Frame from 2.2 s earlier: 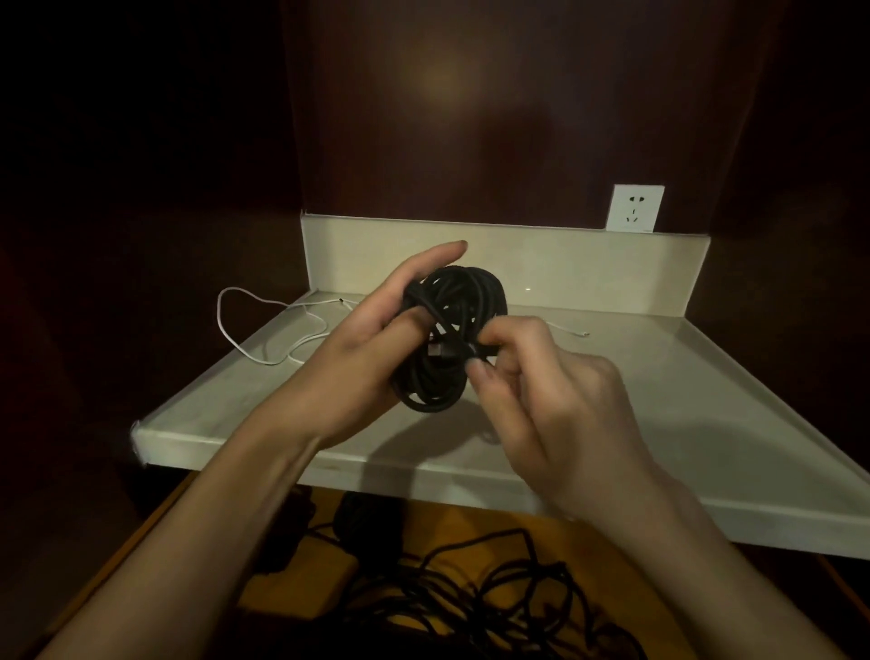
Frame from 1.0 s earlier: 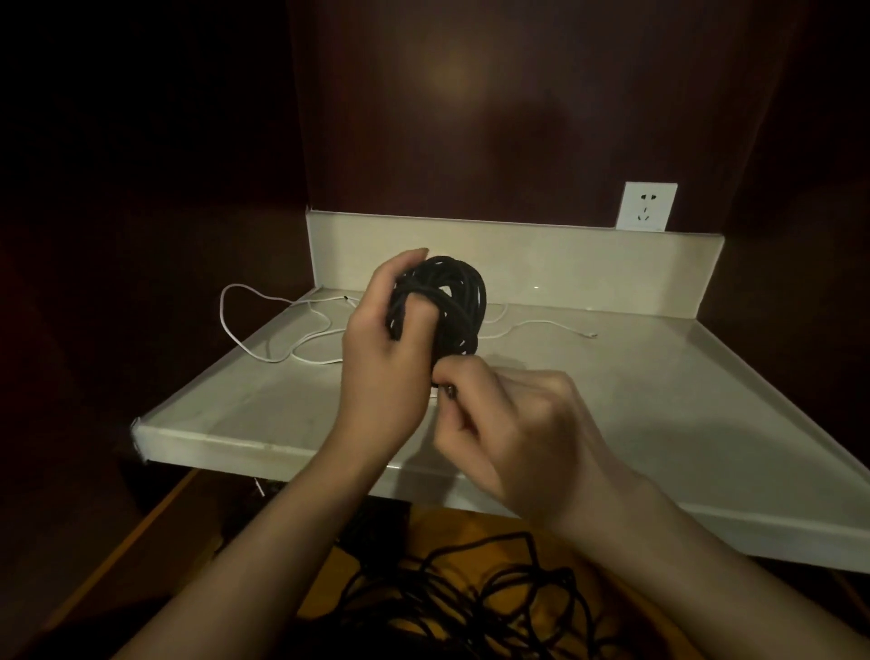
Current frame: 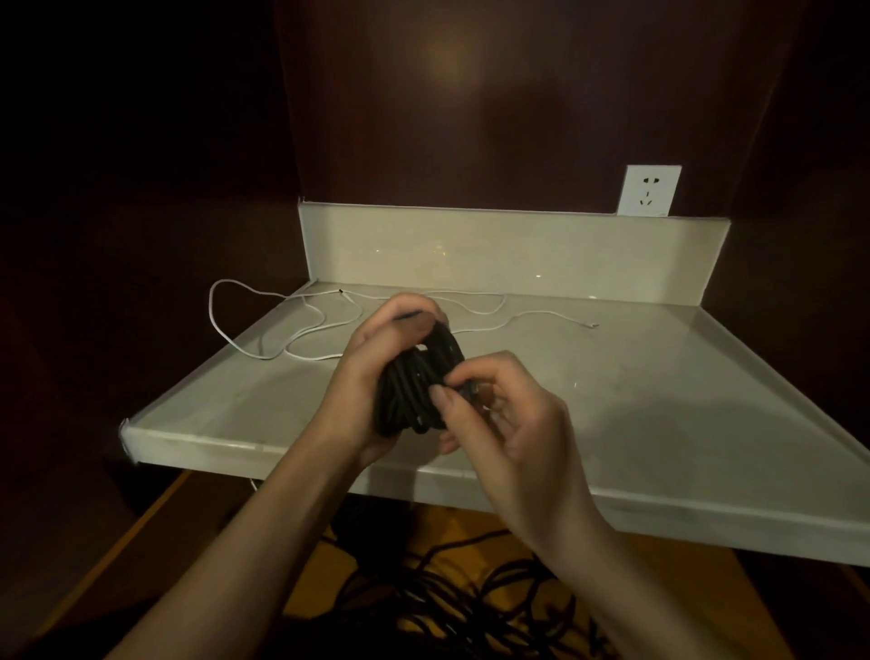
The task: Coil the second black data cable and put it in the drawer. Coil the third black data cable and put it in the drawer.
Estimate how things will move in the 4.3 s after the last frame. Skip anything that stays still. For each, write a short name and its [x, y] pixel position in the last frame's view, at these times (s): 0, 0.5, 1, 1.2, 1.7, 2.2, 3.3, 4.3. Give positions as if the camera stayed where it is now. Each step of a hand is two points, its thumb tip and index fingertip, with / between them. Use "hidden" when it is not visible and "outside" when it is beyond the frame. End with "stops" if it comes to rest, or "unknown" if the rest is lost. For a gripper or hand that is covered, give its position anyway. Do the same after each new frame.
coiled black data cable: [416, 374] [424, 394] [418, 374] [414, 371] [408, 387] [400, 422] [444, 593] [440, 534]
left hand: [436, 329]/[447, 327] [444, 336]/[466, 326] [445, 370]/[459, 311] [440, 368]/[456, 309] [455, 400]/[448, 318] [444, 427]/[432, 365] [422, 556]/[433, 571] [429, 546]/[429, 534]
right hand: [438, 388]/[444, 388] [447, 385]/[450, 378] [459, 399]/[450, 392] [469, 377]/[459, 388] [483, 340]/[472, 362] [448, 374]/[442, 379] [455, 572]/[473, 569] [462, 538]/[461, 527]

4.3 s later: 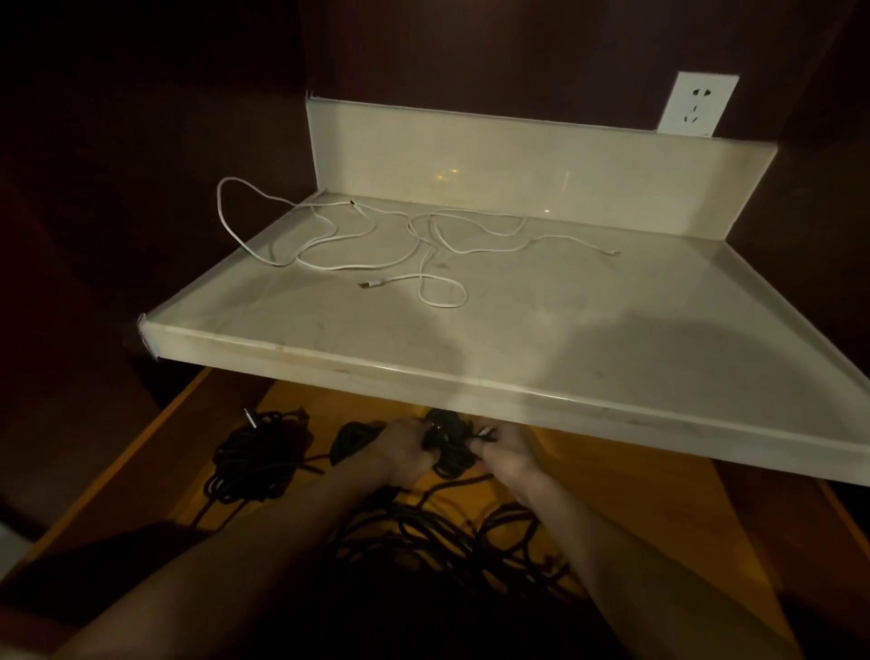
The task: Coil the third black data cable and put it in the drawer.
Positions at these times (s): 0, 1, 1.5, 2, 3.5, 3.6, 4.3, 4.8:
coiled black data cable: [447, 441] [461, 454] stops
long black braided data cable: [451, 540] [524, 554] [609, 503] [630, 399] [587, 339] [588, 344] [623, 344] [628, 363]
left hand: [438, 450]/[437, 441] [472, 514]/[468, 477] [555, 374]/[531, 421] [537, 185]/[538, 233] [507, 146]/[522, 170] [512, 148]/[526, 171] [630, 337]/[611, 321] [567, 263]/[585, 266]
right hand: [467, 446]/[466, 437] [502, 461]/[505, 470] [583, 358]/[577, 359] [650, 221]/[624, 234] [562, 264]/[602, 216] [551, 269]/[593, 198] [578, 233]/[590, 224] [614, 220]/[626, 205]

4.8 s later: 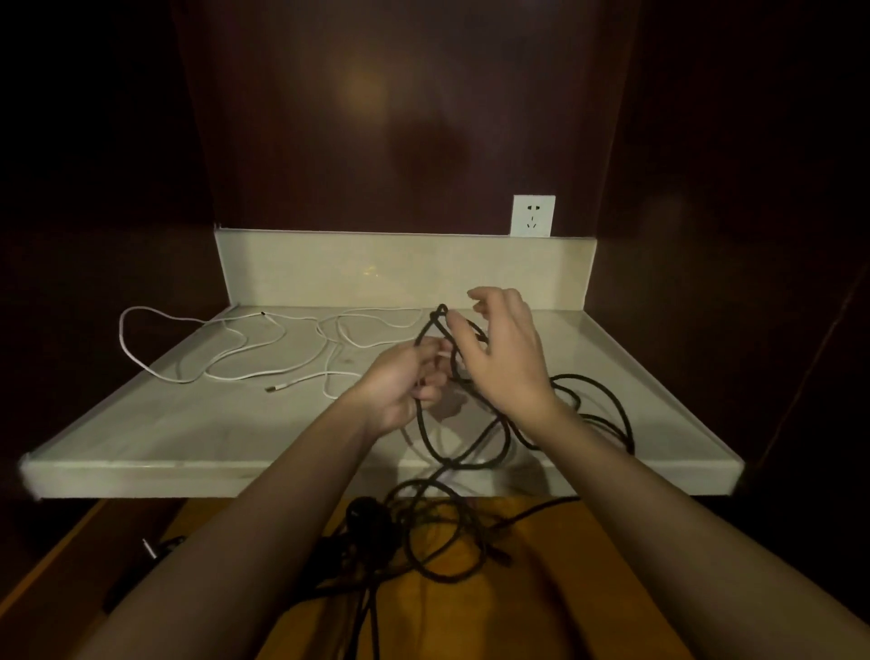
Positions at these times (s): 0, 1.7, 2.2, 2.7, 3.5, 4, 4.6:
long black braided data cable: [483, 425] [473, 392] [471, 400] [452, 451] [460, 426] [435, 401] [423, 429]
left hand: [436, 349]/[445, 350] [436, 381]/[400, 316] [456, 449]/[467, 458] [480, 378]/[501, 356] [456, 283]/[463, 342] [377, 261]/[409, 278] [326, 272]/[370, 289]

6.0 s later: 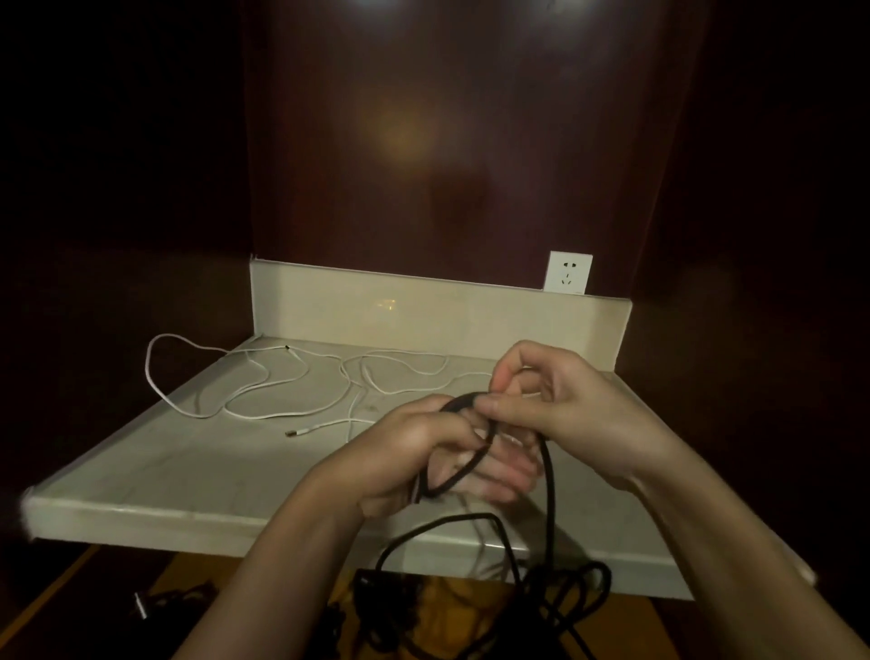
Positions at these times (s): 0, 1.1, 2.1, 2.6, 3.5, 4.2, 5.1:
long black braided data cable: [483, 463] [403, 387] [476, 422] [456, 416] [394, 392] [444, 374] [436, 461]
left hand: [483, 448]/[531, 441] [360, 319]/[393, 310] [514, 455]/[520, 459] [469, 396]/[511, 371] [357, 344]/[389, 345] [471, 354]/[476, 358] [448, 463]/[451, 399]
right hand: [477, 403]/[493, 395] [416, 447]/[402, 498] [460, 407]/[489, 403] [489, 374]/[493, 381] [428, 464]/[425, 452] [435, 476]/[424, 482] [460, 511]/[468, 489]

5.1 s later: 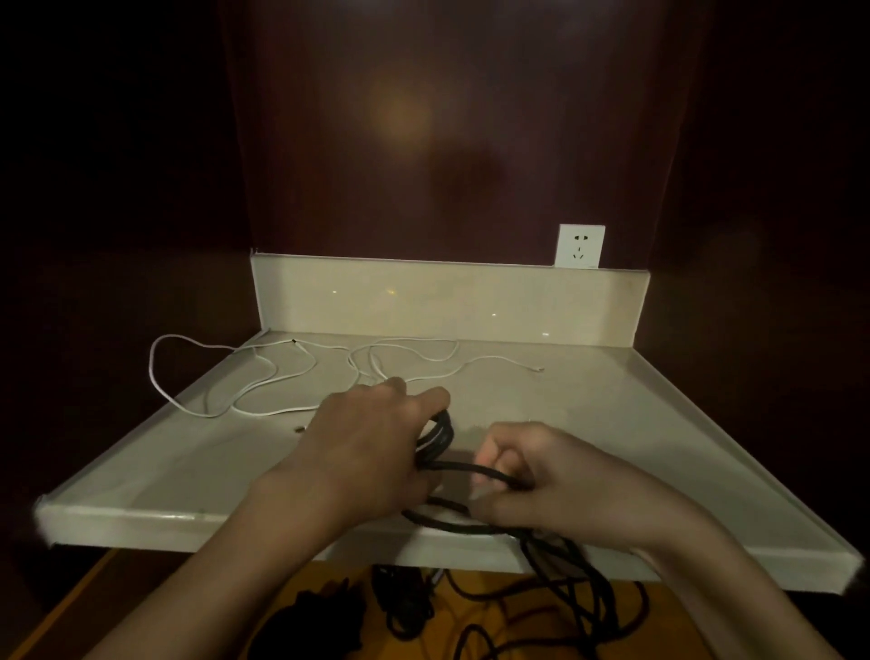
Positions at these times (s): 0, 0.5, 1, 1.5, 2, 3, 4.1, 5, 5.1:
long black braided data cable: [440, 456] [454, 487] [380, 421] [414, 355] [434, 338] [456, 237] [442, 352] [421, 328] [428, 332]
left hand: [454, 458]/[455, 390] [445, 505]/[492, 518] [403, 388]/[475, 370] [361, 284]/[406, 269] [374, 275]/[416, 264] [496, 175]/[457, 146] [455, 355]/[472, 327] [434, 275]/[447, 253] [436, 273]/[450, 255]
right hand: [467, 509]/[476, 485] [470, 443]/[458, 428] [457, 462]/[468, 391] [424, 445]/[435, 418] [488, 391]/[468, 355] [522, 375]/[531, 362] [527, 331]/[504, 302] [451, 347]/[481, 281] [454, 351]/[483, 288]

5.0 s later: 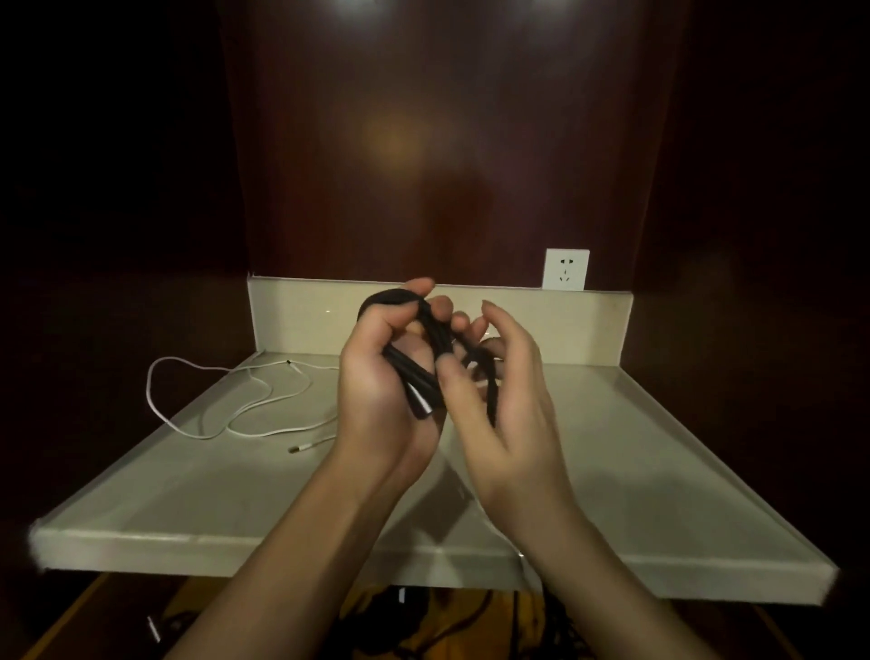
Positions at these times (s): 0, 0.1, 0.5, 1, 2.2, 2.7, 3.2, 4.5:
long black braided data cable: [415, 351] [421, 355] [387, 338] [421, 343] [392, 323] [452, 429] [434, 456] [378, 399]
left hand: [426, 303]/[438, 282] [428, 301]/[441, 284] [380, 289]/[392, 277] [416, 288]/[425, 276] [401, 284]/[404, 275] [502, 465]/[480, 375] [433, 499]/[471, 487] [398, 370]/[427, 343]
right hand: [442, 368]/[469, 307] [444, 372]/[471, 314] [547, 345]/[540, 334] [512, 373]/[482, 357] [420, 454]/[414, 474] [501, 492]/[481, 479] [478, 498]/[471, 463] [500, 402]/[493, 410]

